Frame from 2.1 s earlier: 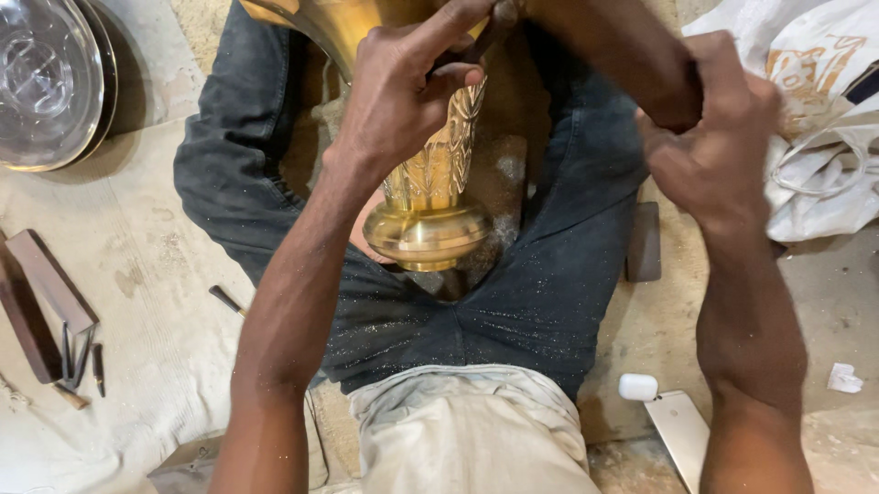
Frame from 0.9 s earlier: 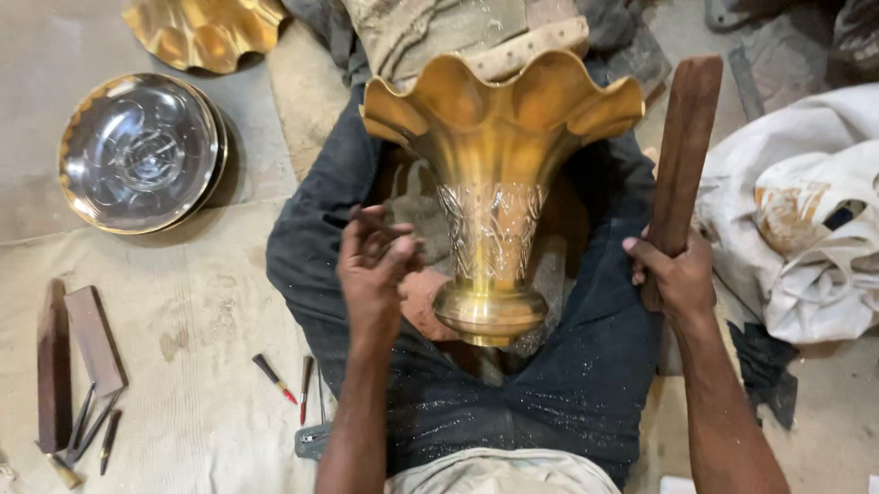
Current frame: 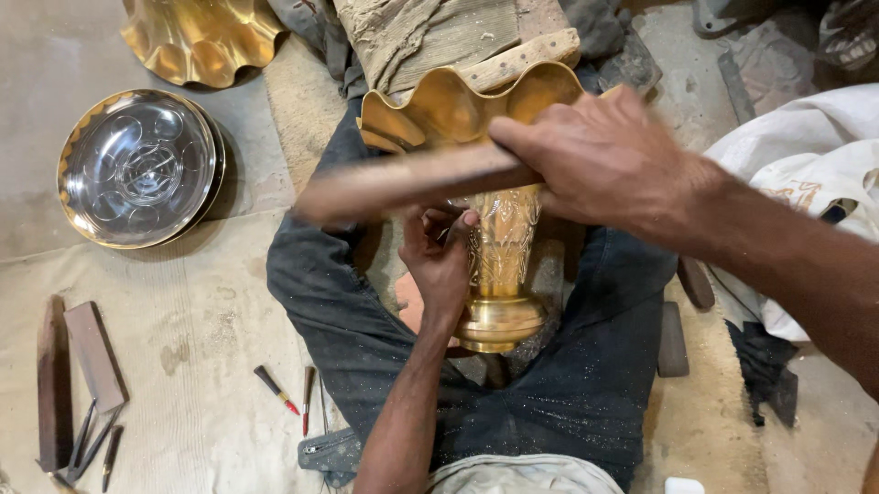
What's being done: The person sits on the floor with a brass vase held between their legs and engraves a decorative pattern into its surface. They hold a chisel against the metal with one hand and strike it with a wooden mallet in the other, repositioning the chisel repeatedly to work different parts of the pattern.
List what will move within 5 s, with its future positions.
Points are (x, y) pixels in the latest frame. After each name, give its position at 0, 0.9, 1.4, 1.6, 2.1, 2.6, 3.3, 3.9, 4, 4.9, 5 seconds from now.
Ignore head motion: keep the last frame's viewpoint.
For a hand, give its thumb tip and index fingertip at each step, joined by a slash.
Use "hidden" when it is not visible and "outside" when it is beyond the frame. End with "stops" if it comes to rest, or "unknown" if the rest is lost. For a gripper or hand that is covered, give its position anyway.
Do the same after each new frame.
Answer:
long wooden mallet stick: (453, 174) (441, 121) (445, 108) (448, 98) (499, 158) (502, 160) (485, 95) (501, 147) (489, 124) (521, 158) (514, 118)
dark metal engraving chisel: (450, 213) (452, 206) (457, 207) (458, 205) (460, 207) (465, 207) (463, 199) (458, 198) (458, 198) (471, 213) (472, 212)
left hand: (470, 214)/(446, 196) (478, 214)/(451, 189) (480, 214)/(458, 192) (478, 213)/(456, 188) (480, 214)/(457, 188) (485, 215)/(465, 188) (476, 210)/(465, 188) (476, 207)/(462, 182) (475, 209)/(462, 182) (485, 226)/(472, 195) (486, 226)/(474, 196)
right hand: (533, 157)/(537, 144) (574, 132)/(558, 112) (583, 136)/(566, 111) (583, 137)/(550, 95) (599, 132)/(590, 117) (603, 137)/(592, 120) (588, 154)/(584, 124) (593, 147)/(586, 124) (594, 152)/(583, 128) (612, 155)/(616, 134) (590, 163)/(600, 132)

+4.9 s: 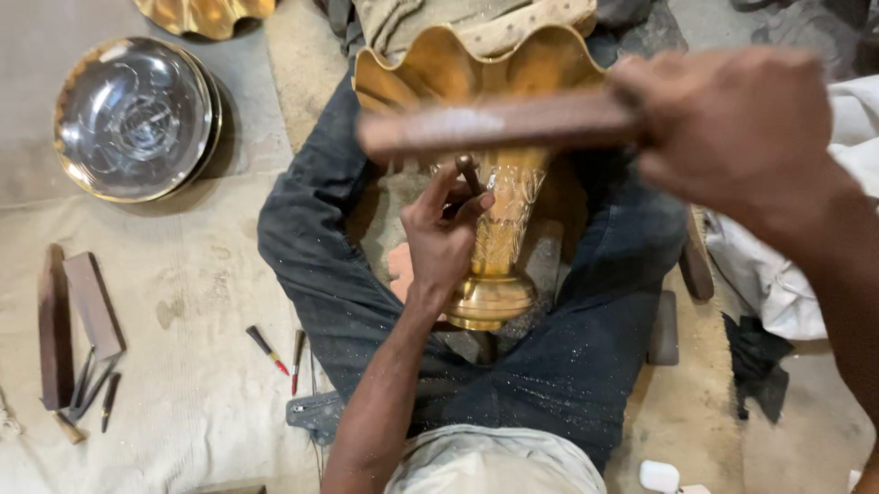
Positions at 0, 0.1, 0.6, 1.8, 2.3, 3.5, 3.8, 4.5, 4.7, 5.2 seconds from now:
long wooden mallet stick: (529, 121) (524, 73) (532, 118) (598, 136) (689, 110) (703, 27) (710, 19) (696, 6) (727, 123) (693, 181)
dark metal engraving chisel: (471, 178) (472, 177) (479, 182) (495, 197) (499, 198) (401, 215) (395, 216) (399, 215) (394, 196) (465, 140)
left hand: (486, 194)/(474, 159) (487, 194)/(475, 160) (487, 196)/(485, 164) (503, 218)/(501, 188) (499, 215)/(505, 185) (425, 216)/(393, 192) (420, 221)/(388, 196) (422, 219)/(392, 194) (416, 207)/(392, 178) (480, 172)/(475, 119)
right hand: (629, 122)/(635, 98) (603, 127)/(617, 93) (642, 140)/(641, 115) (640, 172)/(649, 157) (642, 174)/(642, 163) (609, 98)/(628, 58) (619, 86)/(627, 57) (606, 106)/(633, 65) (638, 150)/(661, 123) (615, 259)/(646, 234)

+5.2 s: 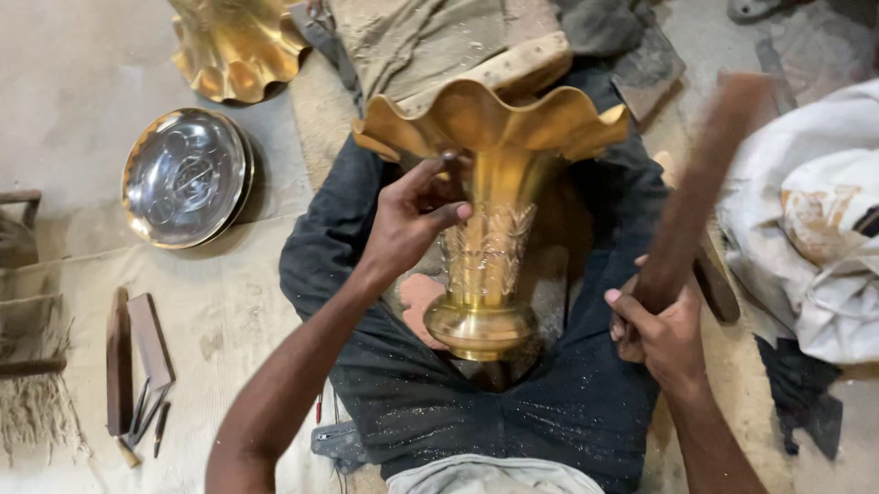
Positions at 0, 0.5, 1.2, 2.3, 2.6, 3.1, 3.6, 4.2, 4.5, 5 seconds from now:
long wooden mallet stick: (691, 206) (637, 221) (707, 187) (663, 204) (590, 198) (709, 161) (760, 149) (651, 174) (580, 196) (643, 181)
dark metal engraving chisel: (455, 181) (539, 214) (540, 212) (538, 210) (535, 210) (533, 211) (526, 214) (525, 216) (518, 217) (516, 216)
left hand: (471, 211)/(463, 161) (517, 221)/(558, 197) (522, 226)/(561, 194) (516, 226)/(550, 197) (513, 224)/(546, 195) (513, 224)/(542, 196) (503, 224)/(532, 206) (502, 229)/(532, 206) (505, 233)/(532, 202) (491, 232)/(524, 202)
right hand: (616, 289)/(648, 261) (602, 288)/(639, 268) (628, 261)/(660, 256) (620, 251)/(636, 242) (617, 243)/(628, 235) (618, 236)/(630, 232) (619, 228)/(632, 218) (621, 226)/(637, 226) (624, 228)/(631, 209) (627, 223)/(640, 215)

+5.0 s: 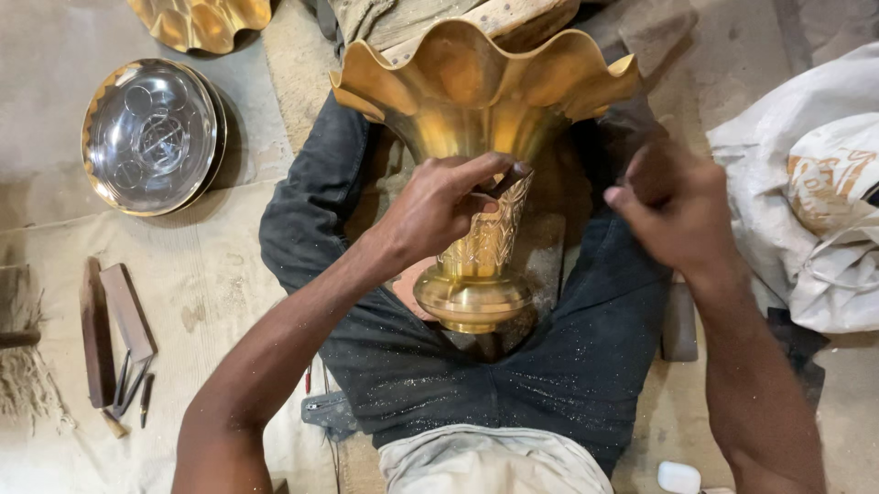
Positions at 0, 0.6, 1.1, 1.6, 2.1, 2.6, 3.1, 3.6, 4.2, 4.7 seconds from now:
long wooden mallet stick: (646, 144) (568, 160) (595, 126) (712, 79) (728, 57) (708, 64) (622, 172) (584, 270) (549, 280) (549, 280)
dark metal engraving chisel: (504, 182) (497, 189) (495, 186) (490, 188) (490, 190) (484, 194) (411, 177) (352, 238) (351, 172) (324, 164)
left hand: (477, 200)/(513, 166) (475, 200)/(511, 163) (484, 206)/(508, 172) (473, 206)/(498, 174) (474, 207)/(498, 177) (474, 211)/(490, 179) (435, 195)/(421, 160) (370, 246)/(348, 215) (368, 182)/(347, 153) (344, 177)/(322, 147)
right hand: (625, 191)/(639, 183) (629, 185)/(637, 171) (626, 182)/(637, 162) (623, 186)/(633, 168) (617, 186)/(629, 165) (627, 185)/(643, 177) (647, 241)/(656, 213) (589, 324)/(612, 285) (418, 426)/(390, 404) (388, 422)/(371, 406)

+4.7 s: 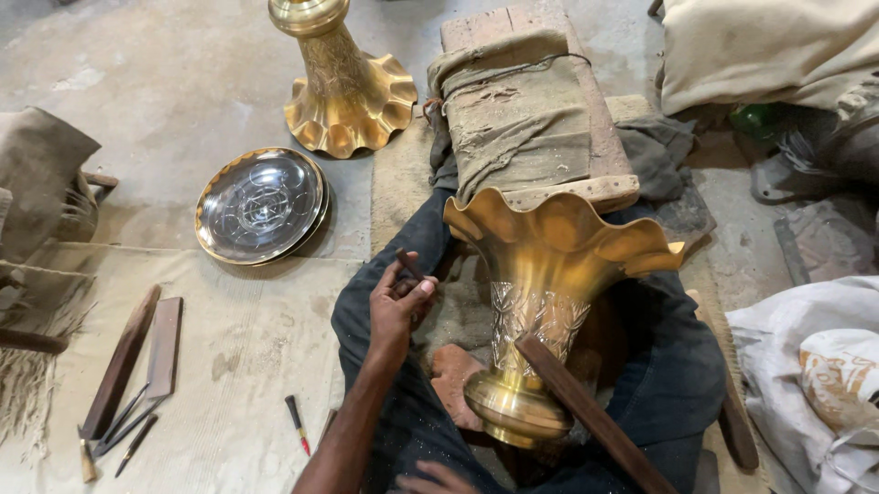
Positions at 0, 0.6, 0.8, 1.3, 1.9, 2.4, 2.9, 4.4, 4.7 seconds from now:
long wooden mallet stick: (597, 419) (586, 411) (588, 417) (623, 404) (619, 442) (614, 442) (608, 437) (587, 454) (587, 454)
dark metal engraving chisel: (415, 270) (477, 274) (490, 268) (474, 196) (491, 207) (477, 212) (430, 218) (443, 238) (436, 252)
left hand: (430, 286)/(416, 257) (493, 296)/(480, 261) (505, 290)/(493, 254) (484, 218)/(476, 181) (494, 233)/(497, 209) (494, 235)/(490, 205) (451, 241)/(441, 211) (461, 261)/(453, 233) (452, 269)/(446, 243)
right hand: outside (589, 445)/(620, 408) (586, 448)/(622, 421) (542, 442)/(583, 395) (556, 477)/(574, 435) (553, 475)/(573, 436) outside/(608, 491) outside (554, 438)/(566, 433)

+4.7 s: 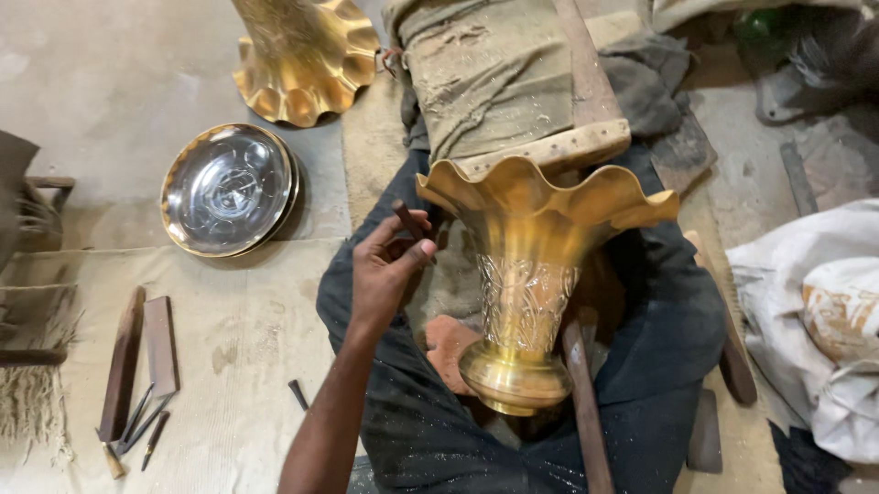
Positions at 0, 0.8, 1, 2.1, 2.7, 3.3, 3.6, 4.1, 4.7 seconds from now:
long wooden mallet stick: (585, 412) (585, 412) (585, 412) (749, 387) (559, 312) (581, 295) (558, 279) (525, 266) (552, 290)
dark metal engraving chisel: (413, 228) (428, 258) (431, 260) (517, 322) (510, 325) (488, 300) (495, 304) (494, 299) (494, 307)
left hand: (432, 244)/(424, 217) (447, 276)/(440, 249) (449, 279)/(445, 253) (520, 335)/(530, 304) (513, 334)/(514, 319) (499, 310)/(495, 282) (508, 310)/(506, 283) (507, 306)/(504, 283) (510, 312)/(508, 292)
right hand: (554, 396)/(566, 389) (548, 434)/(556, 412) (550, 437)/(557, 411) (669, 448)/(683, 389) (653, 339)/(630, 300) (672, 344)/(653, 289) (643, 305)/(626, 268) (612, 290)/(596, 251) (648, 318)/(631, 278)

